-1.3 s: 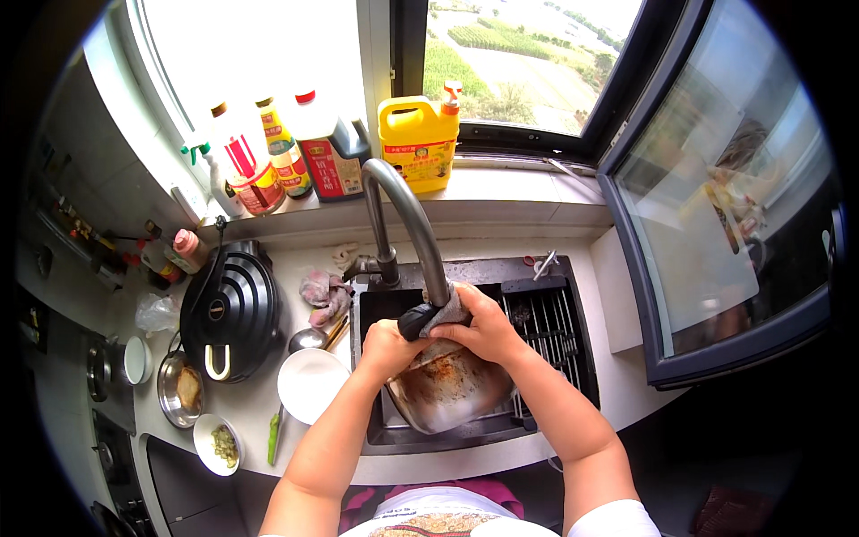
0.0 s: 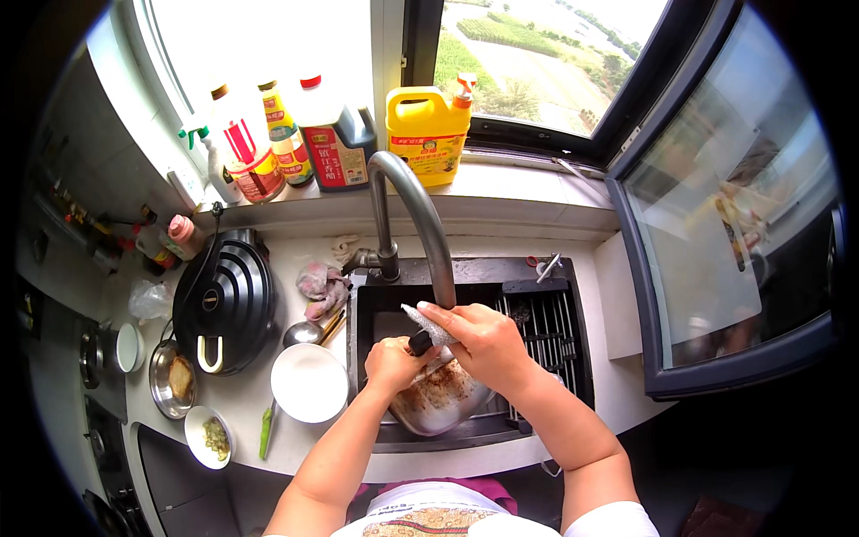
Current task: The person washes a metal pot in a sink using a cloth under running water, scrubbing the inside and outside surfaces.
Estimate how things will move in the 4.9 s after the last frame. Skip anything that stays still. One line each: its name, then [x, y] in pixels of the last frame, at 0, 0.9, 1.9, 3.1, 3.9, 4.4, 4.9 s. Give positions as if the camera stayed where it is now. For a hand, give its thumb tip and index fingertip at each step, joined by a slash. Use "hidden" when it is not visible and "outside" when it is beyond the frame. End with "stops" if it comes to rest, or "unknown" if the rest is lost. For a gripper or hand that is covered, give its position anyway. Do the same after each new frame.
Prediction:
stainless steel pot with black handles: [436, 387] [439, 392] [435, 377] [434, 366] [442, 323] [443, 346] [451, 367]
grey scrubbing cloth: [428, 325] [437, 343] [443, 328] [482, 309] [449, 332] [500, 343] [539, 350]
left hand: [439, 350]/[421, 352] [435, 361]/[419, 355] [419, 346]/[414, 350] [369, 365]/[374, 359] [363, 325]/[393, 321] [372, 359]/[400, 354] [419, 386]/[443, 382]
right hand: [448, 340]/[426, 305] [438, 360]/[427, 332] [443, 358]/[439, 332] [484, 304]/[465, 316] [428, 361]/[439, 323] [516, 339]/[518, 340] [528, 342]/[535, 334]

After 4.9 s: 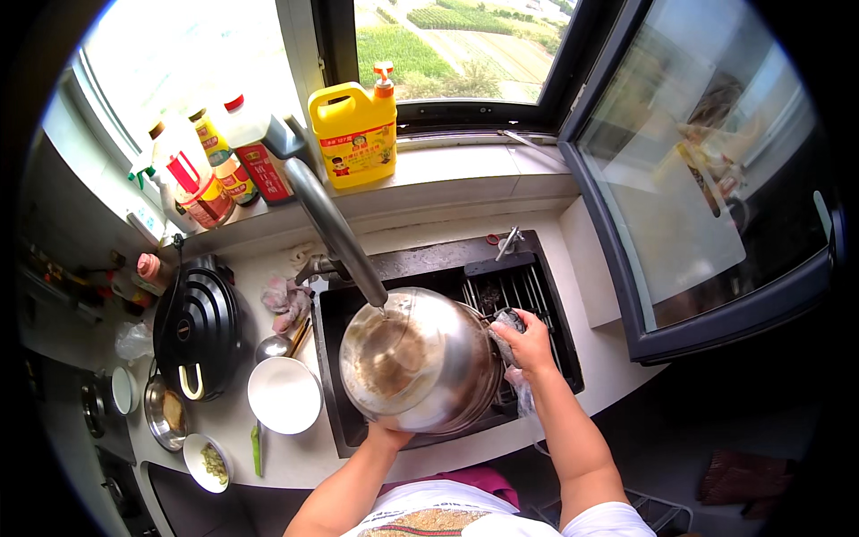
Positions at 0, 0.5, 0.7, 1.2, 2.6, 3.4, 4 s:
stainless steel pot with black handles: [417, 360] [412, 355] [417, 353] [405, 351] [423, 373] [447, 386] [432, 400]
left hand: [389, 384]/[414, 376] [349, 380]/[380, 386] [352, 348]/[375, 375] [393, 394]/[408, 388] [318, 284]/[293, 278] [408, 437]/[411, 424] [358, 432]/[378, 386]
right hand: [493, 324]/[501, 314] [402, 357]/[407, 327] [409, 379]/[401, 354] [440, 391]/[417, 383] [408, 418]/[429, 372] [389, 433]/[413, 387] [453, 458]/[453, 401]

